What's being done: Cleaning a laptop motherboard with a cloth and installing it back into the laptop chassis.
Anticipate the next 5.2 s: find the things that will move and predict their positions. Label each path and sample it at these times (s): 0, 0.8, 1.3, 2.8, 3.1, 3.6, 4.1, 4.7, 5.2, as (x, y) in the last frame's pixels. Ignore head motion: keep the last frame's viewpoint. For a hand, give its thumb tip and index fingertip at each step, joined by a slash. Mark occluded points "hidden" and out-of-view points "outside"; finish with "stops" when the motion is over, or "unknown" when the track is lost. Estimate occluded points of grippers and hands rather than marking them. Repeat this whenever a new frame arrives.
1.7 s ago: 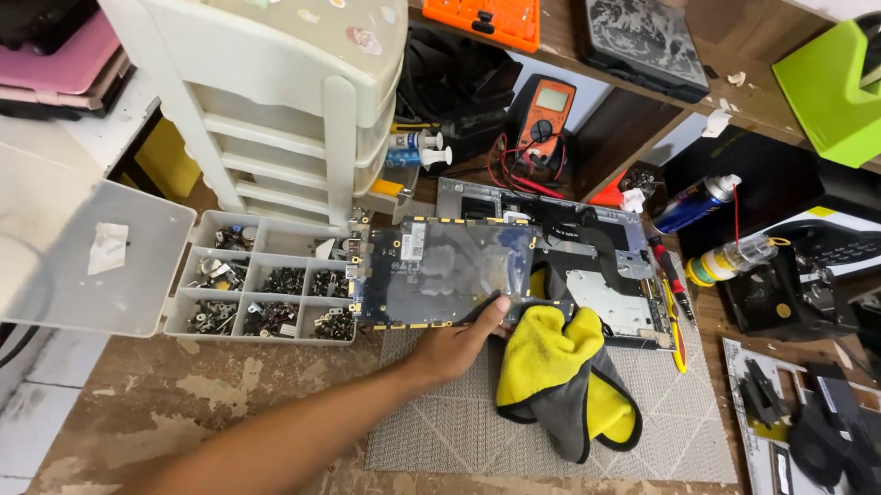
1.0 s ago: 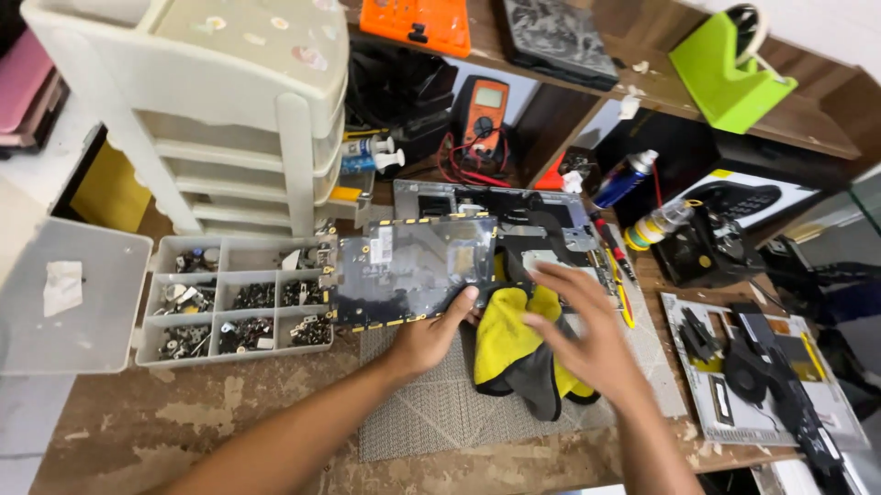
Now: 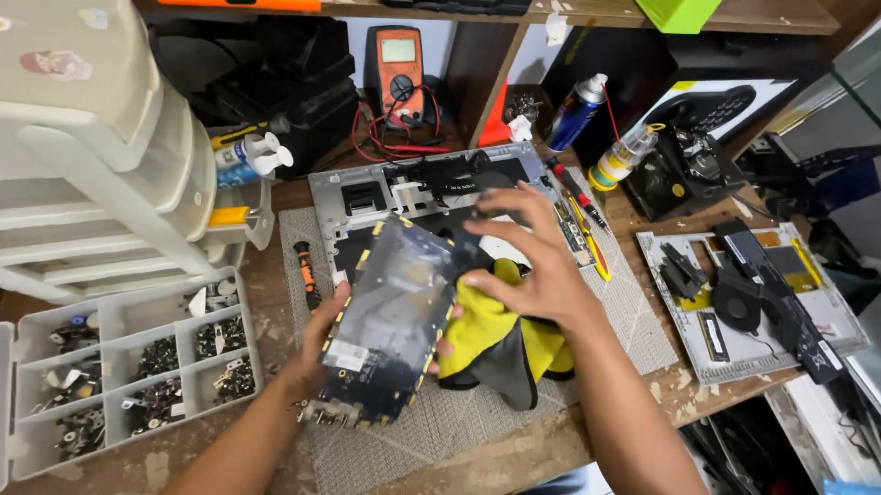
black laptop motherboard: (390, 316) (393, 305) (402, 318) (395, 315) (401, 303) (372, 293) (355, 284) (373, 297) (371, 302)
yellow and grey microfiber cloth: (501, 341) (504, 308) (488, 327) (476, 333) (480, 313) (459, 330) (478, 348) (482, 344) (491, 337)
left hand: (339, 271)/(437, 297) (347, 280)/(422, 298) (374, 305)/(438, 299) (383, 291)/(428, 299) (385, 329)/(406, 292) (329, 272)/(378, 273) (289, 272)/(353, 253) (321, 264)/(378, 259) (321, 282)/(360, 277)
right hand: (461, 279)/(467, 234) (490, 257)/(476, 230) (451, 282)/(448, 266) (420, 309)/(403, 306) (386, 368)/(386, 376) (396, 355)/(377, 356) (437, 308)/(412, 310) (440, 319)/(414, 322) (459, 291)/(437, 293)

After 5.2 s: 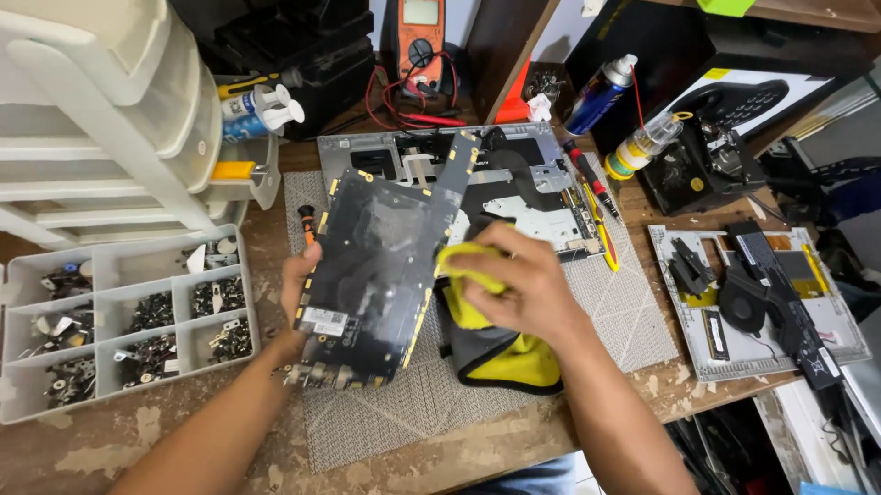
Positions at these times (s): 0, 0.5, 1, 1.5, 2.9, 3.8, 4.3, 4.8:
black laptop motherboard: (372, 275) (380, 280) (381, 283) (391, 292) (382, 291) (400, 286) (391, 293) (391, 299)
yellow and grey microfiber cloth: (493, 319) (497, 312) (503, 304) (516, 287) (505, 305) (484, 316) (474, 321) (475, 319)
left hand: (322, 251)/(362, 250) (345, 229)/(425, 254) (354, 244)/(430, 270) (345, 260)/(425, 265) (344, 262)/(415, 264) (378, 265)/(431, 274) (391, 287)/(422, 266) (388, 261)/(430, 283)
right hand: (466, 270)/(443, 269) (486, 241)/(469, 235) (504, 226)/(491, 216) (531, 218)/(518, 202) (467, 264)/(448, 251) (476, 256)/(480, 225) (429, 236)/(423, 222) (426, 232)/(417, 221)

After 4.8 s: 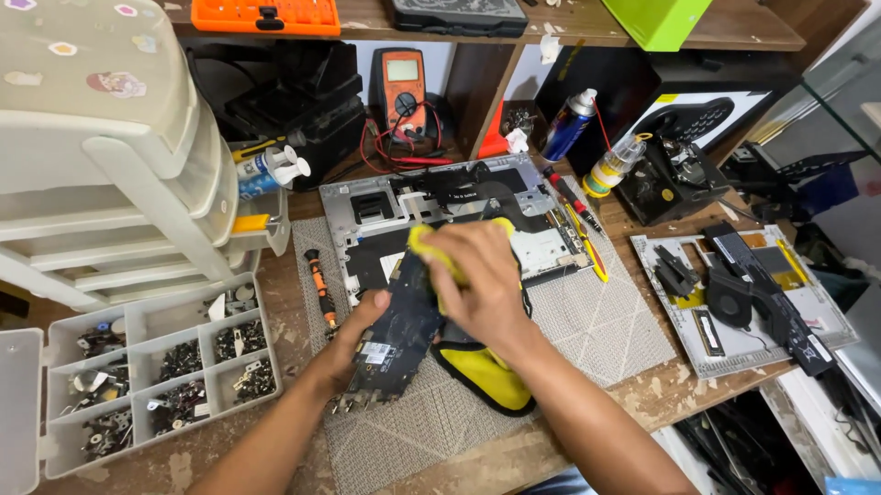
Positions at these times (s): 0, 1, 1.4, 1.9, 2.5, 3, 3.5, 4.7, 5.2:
black laptop motherboard: (399, 323) (399, 317) (397, 318) (393, 315) (392, 302) (392, 302) (393, 307) (405, 283) (401, 283)
yellow and grey microfiber cloth: (478, 330) (471, 340) (468, 345) (464, 349) (469, 339) (464, 336) (464, 335) (432, 329) (447, 329)
left hand: (393, 288)/(433, 305) (385, 279)/(426, 302) (385, 270)/(432, 297) (371, 270)/(428, 290) (372, 275)/(410, 291) (367, 269)/(412, 286) (370, 288)/(390, 269) (377, 325)/(377, 258) (374, 265)/(430, 280)
right hand: (427, 256)/(418, 248) (419, 270)/(415, 246) (409, 274)/(397, 260) (396, 285)/(386, 279) (389, 315)/(378, 313) (378, 313)/(367, 308) (387, 295)/(372, 291) (328, 393)/(314, 394) (347, 381)/(343, 378)

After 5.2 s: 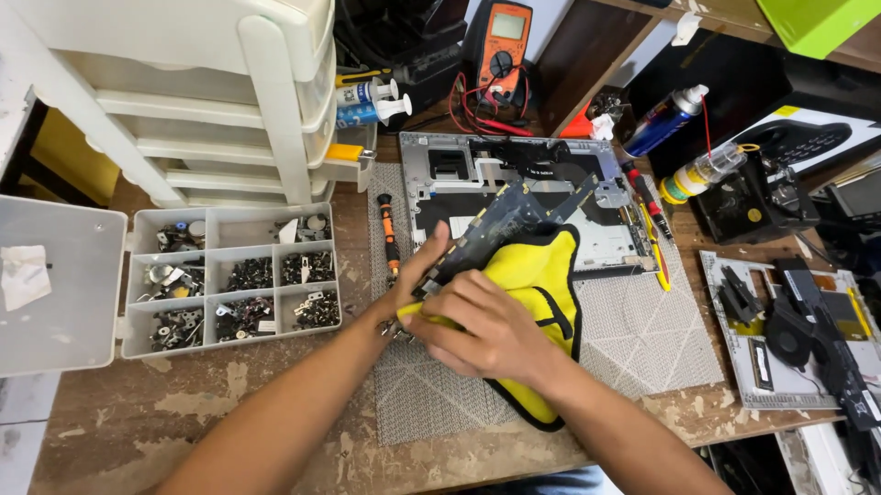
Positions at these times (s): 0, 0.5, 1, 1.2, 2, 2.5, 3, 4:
black laptop motherboard: (474, 247) (476, 246) (475, 257) (477, 257) (461, 252) (450, 244) (456, 248) (465, 251)
yellow and grey microfiber cloth: (530, 302) (536, 301) (563, 305) (577, 306) (569, 302) (568, 302) (578, 301) (590, 303)
left hand: (451, 224)/(502, 251) (462, 273)/(473, 217) (460, 262)/(476, 231) (461, 260)/(480, 240) (430, 213)/(503, 232) (429, 212)/(499, 226) (433, 197)/(497, 217) (435, 211)/(494, 207)
right hand: (419, 333)/(413, 329) (435, 325)/(429, 325) (465, 333)/(483, 343) (483, 337)/(497, 342) (454, 332)/(462, 341) (475, 348)/(482, 351) (484, 341)/(484, 345) (504, 303)/(501, 308)

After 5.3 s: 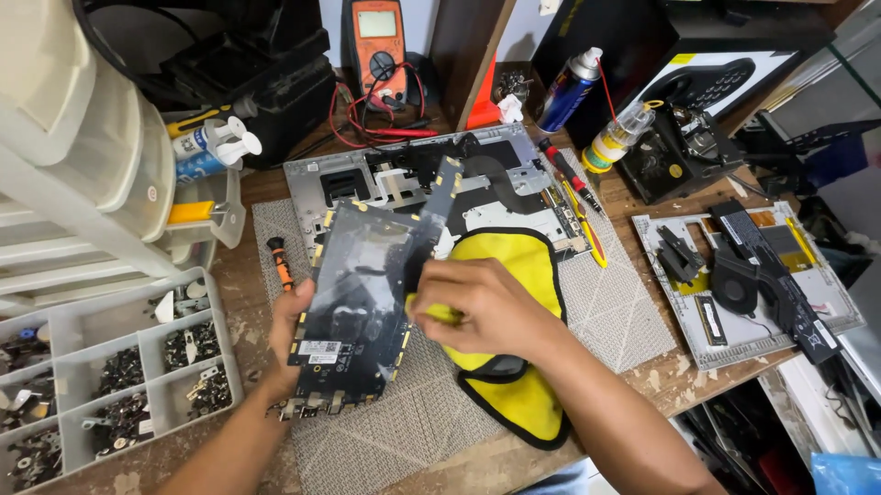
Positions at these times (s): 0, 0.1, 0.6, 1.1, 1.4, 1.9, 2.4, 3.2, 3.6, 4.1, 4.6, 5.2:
black laptop motherboard: (358, 302) (355, 302) (362, 305) (361, 312) (363, 312) (368, 319) (367, 325) (389, 349) (390, 346) (372, 315) (361, 310) (363, 316)
yellow and grey microfiber cloth: (505, 323) (507, 330) (506, 334) (510, 333) (511, 333) (507, 326) (509, 332) (488, 346) (481, 348) (486, 340) (500, 319) (494, 312)
left hand: (304, 280)/(362, 266) (310, 269)/(378, 265) (306, 278)/(401, 266) (313, 284)/(407, 282) (315, 284)/(409, 285) (330, 286)/(414, 294) (332, 294)/(417, 300) (370, 345)/(430, 336) (378, 339)/(428, 340) (328, 294)/(415, 296) (299, 283)/(412, 291) (304, 288)/(418, 290)
right hand: (416, 312)/(421, 318) (426, 294)/(425, 300) (446, 256)/(440, 249) (438, 279)/(429, 273) (446, 285)/(436, 281) (447, 257)/(437, 254) (424, 290)/(423, 277) (421, 298)/(436, 285) (428, 274)/(424, 269) (436, 249)/(429, 239) (498, 215)/(493, 211) (492, 209)/(490, 203)

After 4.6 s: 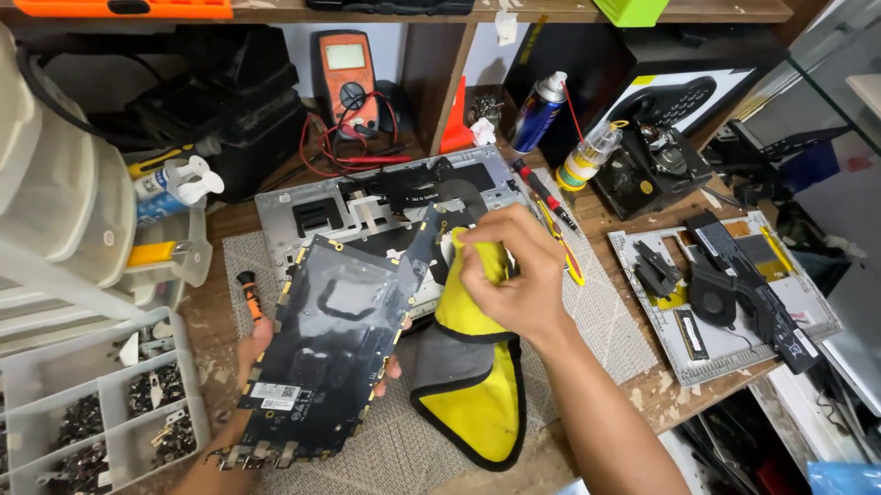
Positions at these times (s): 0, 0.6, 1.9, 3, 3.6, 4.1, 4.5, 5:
black laptop motherboard: (330, 346) (332, 352) (333, 354) (339, 334) (362, 338) (355, 349) stops
yellow and grey microfiber cloth: (469, 351) (466, 343) (459, 353) (445, 363) (447, 353) (446, 367) (442, 371) (439, 374)
left hand: (264, 322)/(384, 324) (268, 327)/(390, 323) (278, 323)/(395, 323) (284, 295)/(379, 305) (304, 311)/(356, 309) (327, 304)/(391, 325) (322, 305)/(394, 332) (315, 299)/(384, 297)
right hand: (464, 246)/(459, 242) (460, 239)/(457, 233) (436, 259)/(426, 248) (403, 289)/(396, 289) (436, 247)/(428, 238) (396, 278)/(400, 270) (348, 289)/(353, 292) (352, 289)/(355, 273)

